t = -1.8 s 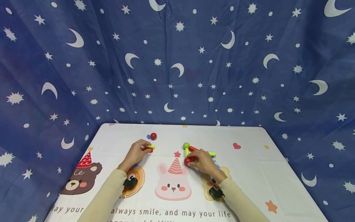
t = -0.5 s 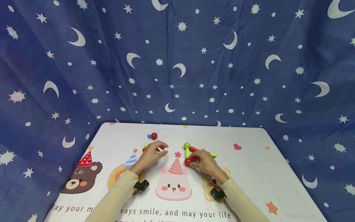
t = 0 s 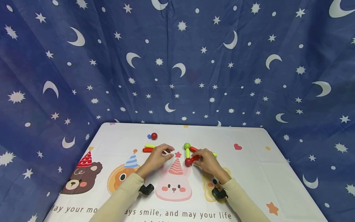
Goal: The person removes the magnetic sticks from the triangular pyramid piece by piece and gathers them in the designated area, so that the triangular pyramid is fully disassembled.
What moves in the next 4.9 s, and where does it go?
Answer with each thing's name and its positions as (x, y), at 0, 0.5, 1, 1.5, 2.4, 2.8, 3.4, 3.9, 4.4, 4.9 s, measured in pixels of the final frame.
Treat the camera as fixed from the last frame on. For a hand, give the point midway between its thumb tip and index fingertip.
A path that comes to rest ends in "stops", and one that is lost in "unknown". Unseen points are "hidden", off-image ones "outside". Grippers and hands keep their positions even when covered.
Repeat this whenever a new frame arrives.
red magnetic ball: (188, 162) (188, 162) (187, 161) (185, 159) (183, 158) (183, 159) (181, 155) stops
green magnetic ball: (187, 146) (187, 146) (188, 146) (193, 147) (194, 148) (194, 147) (194, 147) (193, 147) hidden hidden
left hand: (173, 153) (178, 154) (180, 158) (184, 159) (185, 159) (185, 159) (183, 156) stops
right hand: (192, 159) (194, 159) (193, 159) (191, 161) (188, 161) (188, 161) (188, 165) (189, 155) (187, 153) (186, 153)

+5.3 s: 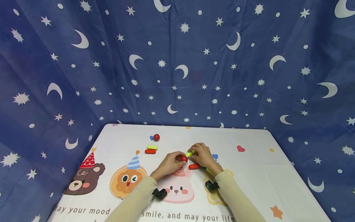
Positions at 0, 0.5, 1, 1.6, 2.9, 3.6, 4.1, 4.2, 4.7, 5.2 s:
red magnetic ball: (184, 158) (180, 155) (175, 150) (163, 140) (147, 137) (148, 138) stops
left hand: (185, 159) (181, 156) (176, 149) (163, 140) (147, 136) stops

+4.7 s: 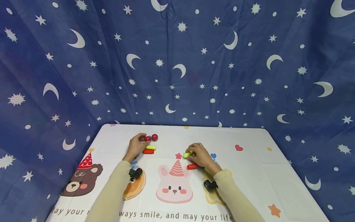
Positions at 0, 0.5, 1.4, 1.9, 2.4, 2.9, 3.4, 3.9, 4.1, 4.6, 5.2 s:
left hand: (147, 138) (147, 137) (164, 143) (173, 144) (180, 146) (185, 149) (187, 152) stops
right hand: (186, 155) (186, 155) (187, 154) (188, 153) (190, 150) (191, 150) (191, 150) (190, 149) stops

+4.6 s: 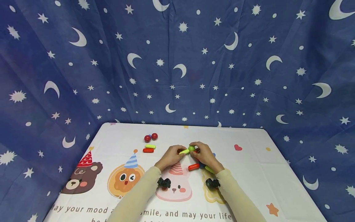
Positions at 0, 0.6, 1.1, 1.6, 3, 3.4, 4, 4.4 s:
yellow-green magnetic stick: (185, 152) (183, 152) (182, 152) (181, 151) (169, 153) (163, 154) (156, 154) (152, 155)
left hand: (185, 152) (185, 153) (185, 152) (184, 152) (171, 154) (166, 154) (159, 154) (154, 155)

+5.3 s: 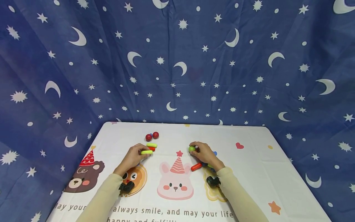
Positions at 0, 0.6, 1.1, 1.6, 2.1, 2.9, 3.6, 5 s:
yellow-green magnetic stick: (211, 166) (211, 166) (211, 166) hidden hidden (218, 156) (216, 153) (216, 151)
left hand: (149, 152) (149, 153) (148, 153) (150, 149) (164, 149) (183, 148) (188, 151) (188, 152)

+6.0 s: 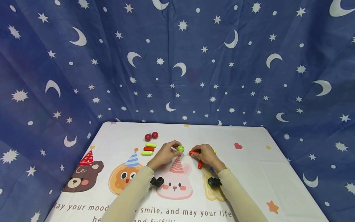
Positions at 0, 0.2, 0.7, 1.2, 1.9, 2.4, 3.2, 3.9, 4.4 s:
green magnetic ball: (180, 149) (176, 147) (165, 142) (155, 140) (143, 137) (139, 138) (141, 140) (142, 140) hidden
left hand: (181, 149) (177, 148) (166, 142) (155, 139) (143, 137) (140, 138) (140, 139) (140, 135) (155, 137)

